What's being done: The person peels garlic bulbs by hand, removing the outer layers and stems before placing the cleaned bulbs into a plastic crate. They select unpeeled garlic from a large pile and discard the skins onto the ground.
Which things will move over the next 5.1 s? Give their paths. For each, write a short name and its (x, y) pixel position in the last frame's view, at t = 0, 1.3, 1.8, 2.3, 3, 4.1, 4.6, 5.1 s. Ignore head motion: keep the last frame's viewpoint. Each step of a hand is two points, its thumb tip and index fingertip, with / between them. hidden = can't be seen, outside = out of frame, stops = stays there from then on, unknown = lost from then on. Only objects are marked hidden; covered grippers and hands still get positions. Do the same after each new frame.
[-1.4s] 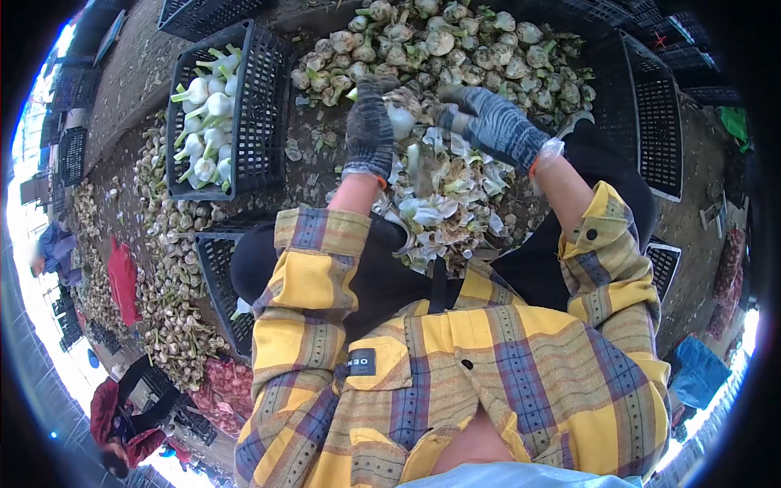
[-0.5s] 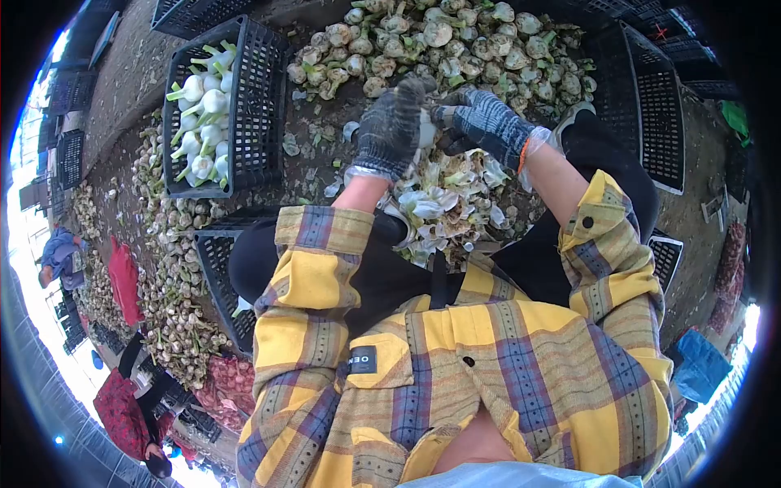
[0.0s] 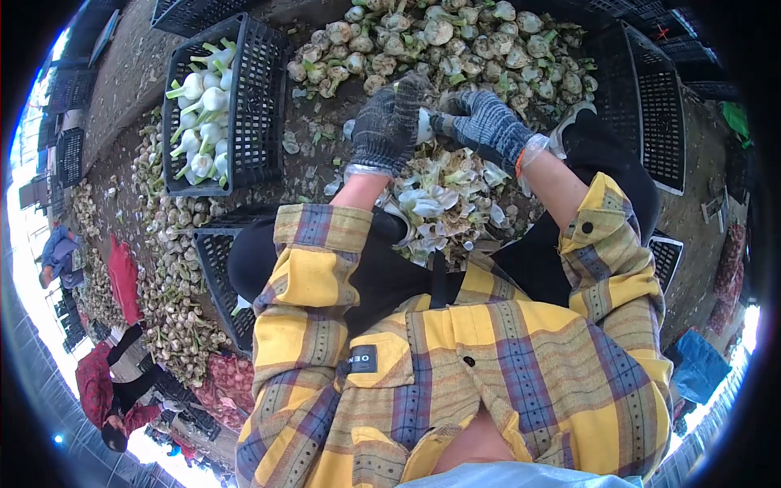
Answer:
large garlic bulb with short green stem: (419, 123) (415, 117) (409, 112) (407, 108) (398, 107) (413, 110) (418, 111) (405, 111)
left hand: (418, 97)/(415, 86) (411, 112)/(409, 82) (394, 97)/(390, 75) (364, 69)/(404, 83) (370, 72)/(392, 77) (400, 79)/(402, 83) (405, 80)/(408, 84) (373, 77)/(400, 86)
right hand: (433, 120)/(442, 126) (428, 106)/(435, 115) (448, 105)/(461, 102) (447, 97)/(446, 97) (448, 103)/(450, 110) (437, 104)/(426, 110) (432, 116)/(439, 115) (434, 114)/(426, 96)

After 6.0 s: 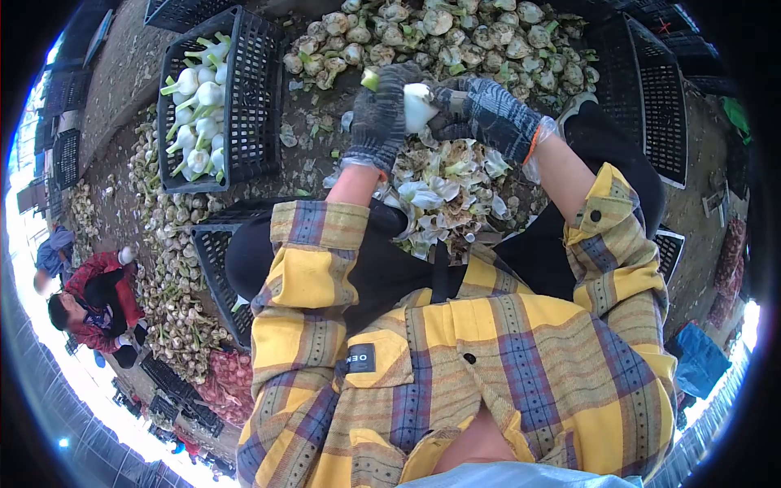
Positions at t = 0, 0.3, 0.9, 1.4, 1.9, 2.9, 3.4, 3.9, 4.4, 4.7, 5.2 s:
large garlic bulb with short green stem: (415, 107) (416, 107) (408, 107) (409, 96) (414, 100) (413, 103) (413, 103) (446, 116) (432, 114) (409, 107) (217, 93)
left hand: (394, 72)/(407, 75) (397, 71)/(413, 74) (379, 71)/(406, 79) (374, 70)/(407, 79) (388, 69)/(406, 92) (388, 73)/(406, 77) (377, 72)/(406, 81) (422, 81)/(433, 88) (416, 82)/(434, 86) (384, 76)/(412, 80) (194, 105)/(210, 77)
right hand: (428, 94)/(420, 102) (428, 98)/(421, 93) (435, 92)/(431, 90) (426, 91)/(427, 88) (434, 85)/(426, 94) (434, 82)/(423, 92) (439, 80)/(433, 85) (442, 84)/(444, 66) (443, 82)/(444, 73) (435, 75)/(440, 64) (438, 103)/(441, 97)

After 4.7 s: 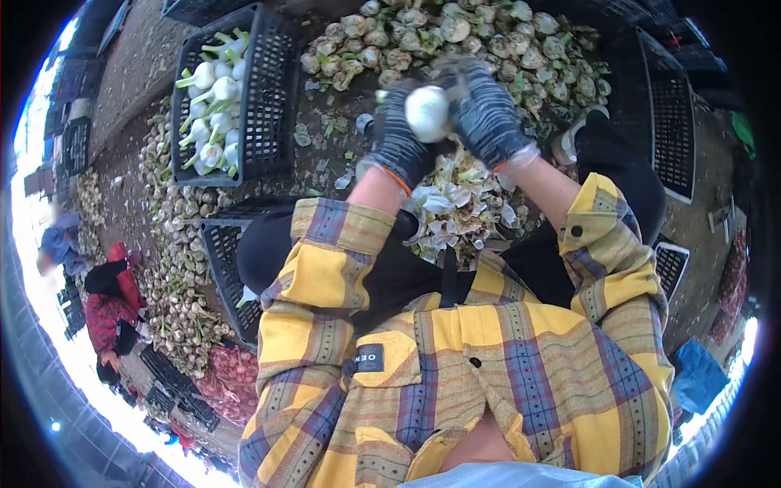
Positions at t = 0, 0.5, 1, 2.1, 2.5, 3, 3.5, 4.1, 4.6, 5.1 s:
large garlic bulb with short green stem: (427, 112) (238, 88) (225, 88) stops
garlic bulb with thin green stem: hidden hidden hidden (445, 30) (455, 93) (448, 95) (447, 103) stops
left hand: (404, 80)/(431, 86) (212, 98)/(229, 71) (343, 55)/(350, 63) (450, 28)/(445, 19) (463, 73)/(448, 44) (460, 88)/(442, 60) (446, 80)/(444, 68) (453, 76)/(460, 84) (440, 71)/(460, 83) (443, 74)/(459, 87)
right hand: (455, 82)/(459, 72) (456, 110)/(459, 104) (469, 134)/(464, 123) (511, 68)/(498, 80) (485, 71)/(472, 93) (472, 91)/(463, 105) (475, 102)/(467, 107) (483, 85)/(487, 80) (486, 89)/(475, 91) (491, 87)/(478, 92)

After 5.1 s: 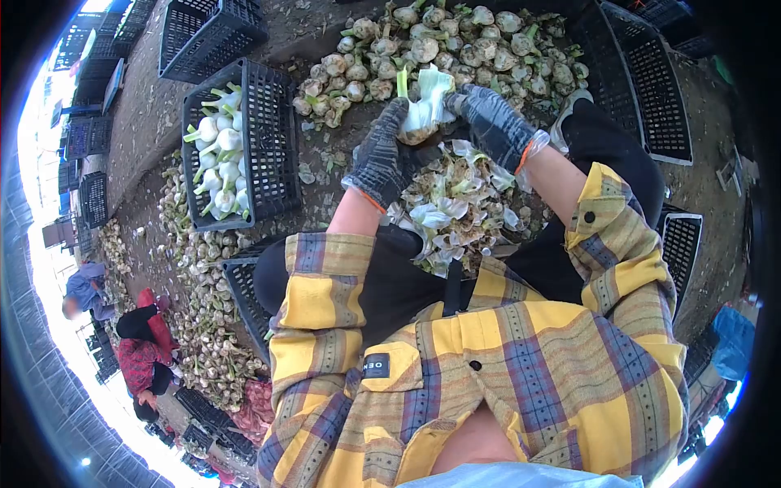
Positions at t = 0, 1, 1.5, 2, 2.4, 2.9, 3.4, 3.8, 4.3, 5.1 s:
garlic bulb with thin green stem: (414, 123) (402, 123) (410, 130) (405, 118) (405, 124) (359, 116) (199, 178) hidden hidden hidden
left hand: (399, 100)/(420, 107) (373, 96)/(387, 95) (397, 98)/(404, 101) (379, 96)/(389, 91) (377, 95)/(395, 96) (321, 104)/(343, 100) (203, 145)/(200, 150) (361, 97)/(348, 90) (402, 116)/(393, 97) (392, 97)/(395, 87)
right hand: (445, 101)/(437, 108) (420, 107)/(434, 123) (428, 125)/(434, 125) (455, 94)/(450, 99) (464, 74)/(455, 85) (431, 133)/(428, 129) (441, 178)/(440, 168) (443, 182)/(436, 168) (455, 165)/(451, 155) (436, 88)/(423, 98)

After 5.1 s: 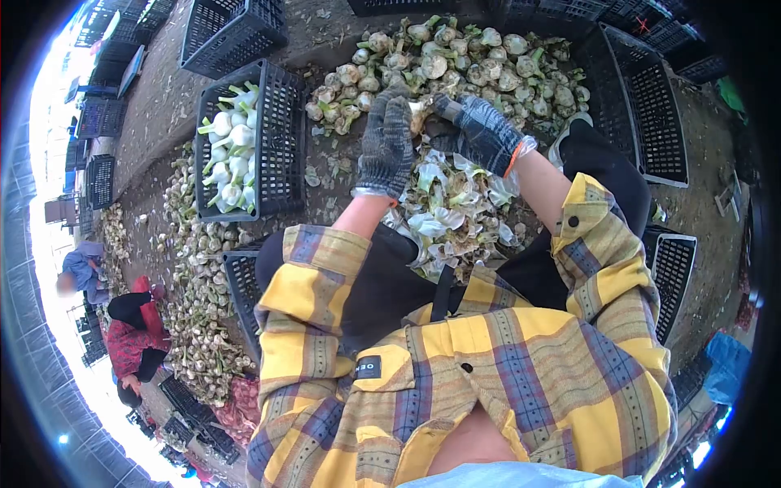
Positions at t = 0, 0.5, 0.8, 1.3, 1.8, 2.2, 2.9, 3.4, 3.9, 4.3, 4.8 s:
small garlic bulb with green stem: (410, 117) (409, 122) (408, 121) (415, 120) (420, 124) (417, 130) (409, 133) (404, 131) (378, 128) (404, 134) (404, 135)
left hand: (398, 106)/(402, 97) (402, 111)/(402, 97) (399, 108)/(402, 100) (395, 99)/(411, 107) (397, 100)/(421, 111) (403, 108)/(420, 117) (396, 106)/(411, 111) (394, 107)/(401, 111) (360, 102)/(372, 105) (382, 100)/(398, 97) (379, 102)/(393, 100)
right hand: (438, 100)/(426, 109) (434, 140)/(419, 115) (429, 117)/(424, 120) (436, 113)/(434, 112) (441, 112)/(439, 110) (441, 113)/(437, 113) (446, 118)/(438, 118) (461, 102)/(445, 104) (462, 115)/(454, 105) (423, 119)/(424, 132) (420, 134)/(416, 135)

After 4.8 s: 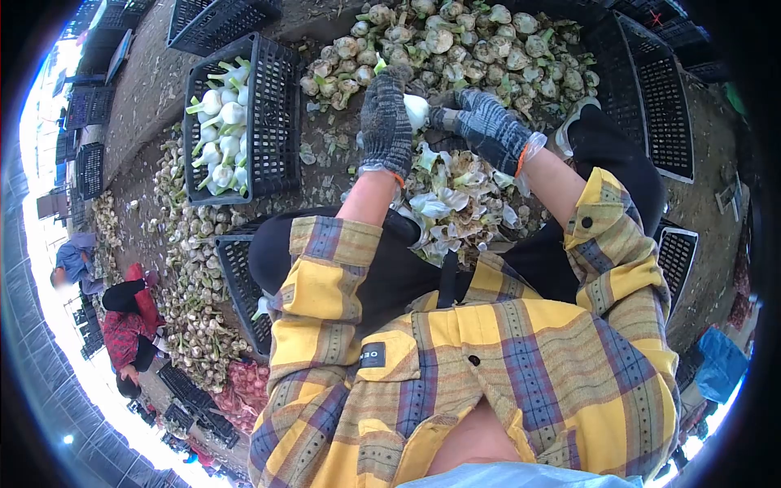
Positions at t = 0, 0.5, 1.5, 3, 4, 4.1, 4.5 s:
small garlic bulb with green stem: (412, 112) (408, 106) (233, 278) hidden hidden hidden hidden
garlic bulb with long green stem: hidden hidden hidden (417, 80) (438, 105) stops
left hand: (386, 75)/(401, 73) (382, 74)/(394, 76) (220, 262)/(216, 263) (407, 56)/(390, 42) (419, 88)/(414, 62) (422, 90)/(414, 61) (429, 87)/(420, 61)
right hand: (432, 113)/(427, 113) (460, 93)/(458, 88) (447, 156)/(442, 149) (440, 106)/(450, 70) (453, 95)/(454, 94) (451, 89)/(451, 100) (459, 91)/(454, 96)

